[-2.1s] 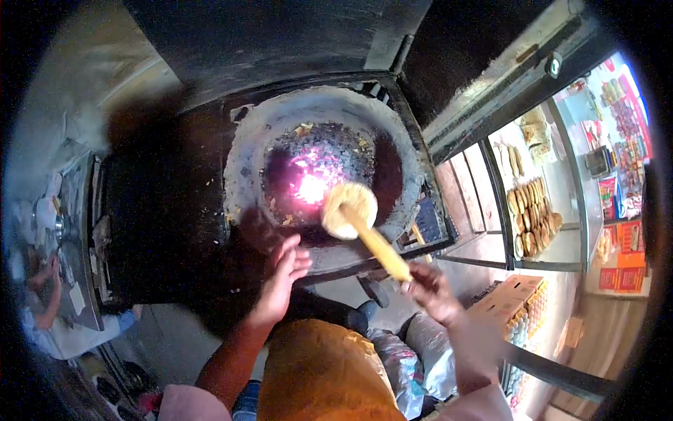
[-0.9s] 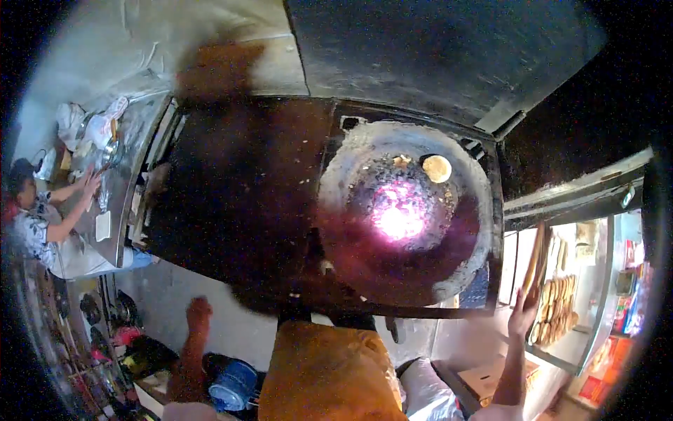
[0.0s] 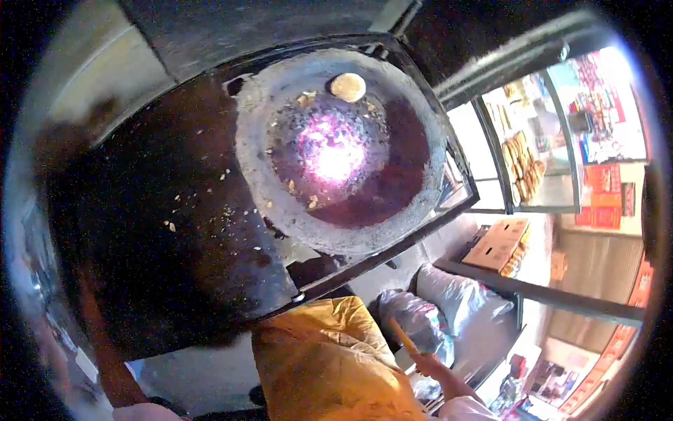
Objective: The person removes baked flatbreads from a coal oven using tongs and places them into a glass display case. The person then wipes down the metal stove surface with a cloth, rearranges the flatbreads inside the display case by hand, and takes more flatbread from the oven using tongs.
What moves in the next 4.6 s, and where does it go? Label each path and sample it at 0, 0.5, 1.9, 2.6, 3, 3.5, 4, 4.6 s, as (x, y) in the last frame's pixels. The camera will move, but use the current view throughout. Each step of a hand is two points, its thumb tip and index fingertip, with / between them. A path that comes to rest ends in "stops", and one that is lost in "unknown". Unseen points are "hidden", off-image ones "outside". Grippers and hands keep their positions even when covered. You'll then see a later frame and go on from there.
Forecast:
bamboo tongs: (406, 341) (417, 316) (370, 404) (403, 396) (482, 399) (486, 405) hidden hidden
black metal griddle plate: (168, 221) (268, 179) (348, 150) stops
left hand: (89, 275)/(85, 276) (129, 239)/(139, 239) (271, 342)/(269, 335) (375, 381)/(372, 368) (264, 362)/(264, 365) (311, 394)/(307, 387) (206, 368)/(205, 355) (224, 254)/(222, 242)
right hand: (411, 354)/(414, 364) (415, 335)/(415, 347) (347, 409)/(339, 410) (388, 402)/(384, 405) (458, 402)/(456, 402) (454, 396)/(462, 394) (317, 384)/(325, 371) (198, 318)/(207, 296)

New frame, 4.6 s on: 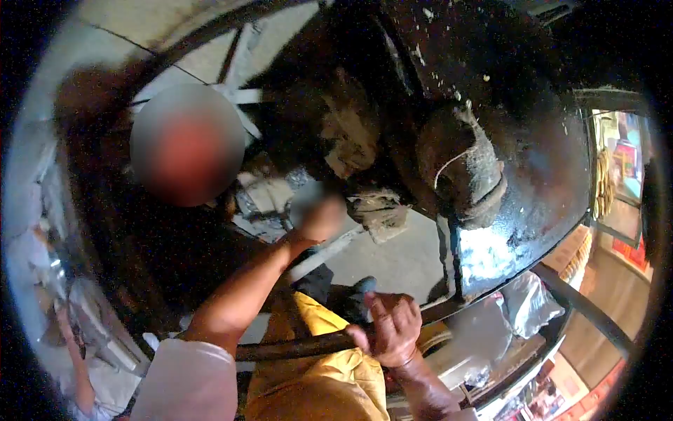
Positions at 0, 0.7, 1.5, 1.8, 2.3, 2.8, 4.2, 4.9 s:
white wiping cloth: (349, 132) (349, 132) (349, 132) (349, 132) (352, 123) (355, 181) (509, 360) (583, 185)
dirty brown crumpled rag: (380, 215) (380, 215) (348, 241) (378, 224) (388, 215) (388, 215) (388, 215) hidden
left hand: (341, 217)/(339, 201) (372, 229)/(375, 206) (349, 236)/(353, 225) (372, 224)/(383, 217) (370, 157)/(363, 151) (345, 173)/(346, 166) (511, 399)/(520, 373) (516, 158)/(494, 105)
right hand: (352, 325)/(374, 294) (345, 324)/(372, 292) (349, 314)/(374, 288) (351, 315)/(374, 291) (350, 322)/(374, 293) (356, 309)/(379, 284) (514, 392)/(542, 385) (555, 188)/(563, 172)

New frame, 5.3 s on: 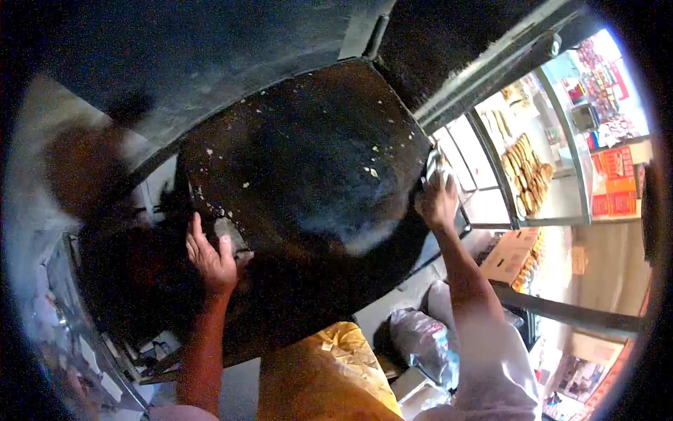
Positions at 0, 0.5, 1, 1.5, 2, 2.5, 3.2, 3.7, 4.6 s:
white wiping cloth: (435, 168) (412, 131) (346, 94) (365, 70) (225, 206) (284, 309) (268, 109) (414, 125) (287, 116)
left hand: (223, 234)/(195, 214) (221, 235)/(192, 215) (224, 233)/(193, 214) (216, 230)/(188, 211) (207, 235)/(182, 219) (204, 230)/(183, 218) (205, 230)/(184, 220) (207, 230)/(184, 216) (209, 225)/(188, 215)
right hand: (387, 191)/(387, 176) (374, 151)/(381, 139) (313, 113)/(319, 101) (321, 87)/(330, 81) (227, 237)/(216, 223) (301, 328)/(288, 317) (271, 135)/(271, 127) (407, 125)/(412, 122) (286, 125)/(285, 118)

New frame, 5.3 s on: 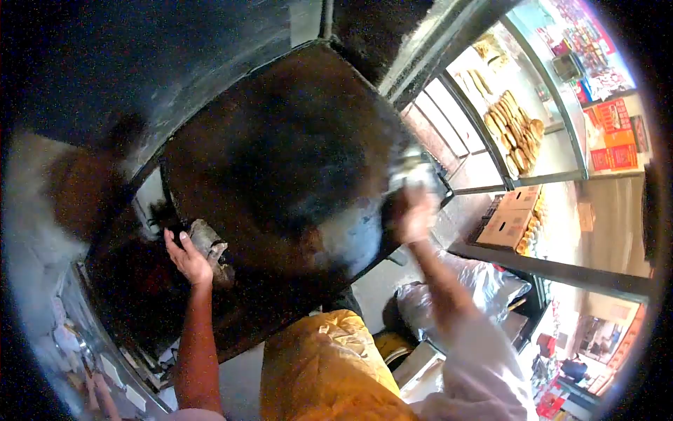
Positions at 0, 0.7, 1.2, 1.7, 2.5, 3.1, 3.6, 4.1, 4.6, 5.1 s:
white wiping cloth: (412, 174) (272, 220) (318, 288) (366, 372) (353, 406) (279, 352) (224, 306) stops
left hand: (182, 234)/(166, 230) (174, 235)/(162, 231) (181, 222)/(164, 220) (239, 336)/(219, 320) (249, 402)/(242, 392) (220, 412)/(215, 405) (224, 412)/(220, 406) outside/(261, 412) outside outside
right hand: (396, 205)/(399, 192) (281, 247)/(277, 230) (330, 338)/(330, 326) (383, 388)/(385, 373) (358, 418)/(352, 411) (275, 376)/(281, 363) (303, 395)/(306, 386) outside/(323, 418) outside outside/(340, 417)

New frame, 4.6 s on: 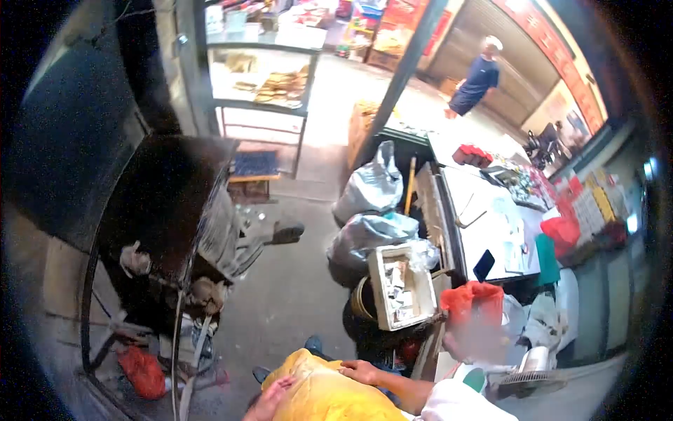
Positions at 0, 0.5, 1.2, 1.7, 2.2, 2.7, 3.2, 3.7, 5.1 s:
white wiping cloth: (170, 310) (170, 310) (170, 310) (169, 317) (164, 314) (174, 316) (91, 286) (80, 265) hidden
left hand: (284, 390)/(287, 378) (253, 392)/(258, 388) (179, 338)/(180, 338) (190, 329)/(187, 319) (188, 326)/(189, 322) (200, 326)/(198, 321) (109, 302)/(109, 293) (91, 277)/(86, 270) (245, 397)/(238, 392)
right hand: (339, 370)/(343, 364) (329, 364)/(334, 356) (157, 352)/(151, 339) (153, 351)/(158, 337) (152, 349)/(158, 336) (151, 345)/(157, 333) (159, 350)/(161, 337) (157, 346)/(156, 333) (348, 351)/(356, 355)

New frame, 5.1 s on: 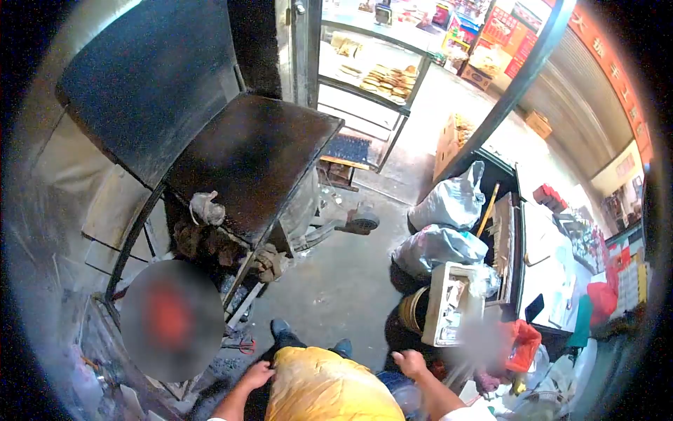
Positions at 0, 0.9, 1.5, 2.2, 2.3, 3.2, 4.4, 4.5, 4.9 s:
bamboo tongs: (536, 250) (536, 250) (530, 247) (515, 227) (498, 236) (381, 206) (330, 293) (326, 288) (306, 244)
black metal griddle plate: (252, 158) (252, 158) (252, 158) (252, 158) (252, 158) (252, 158) (254, 168) (256, 167) (236, 187)
left hand: (274, 372)/(269, 365) (297, 329)/(294, 323) (330, 365)/(322, 361) (301, 404)/(298, 402) (302, 410)/(300, 409) (246, 276)/(252, 283) (219, 205)/(215, 202) (219, 205)/(217, 203) (193, 225)/(193, 222)
right hand: (395, 355)/(399, 361) (503, 279)/(512, 273) (519, 257)/(520, 262) (532, 275)/(504, 280) (510, 294)/(489, 289) (388, 221)/(392, 226) (326, 316)/(339, 321) (320, 312)/(331, 319) (299, 268)/(310, 269)

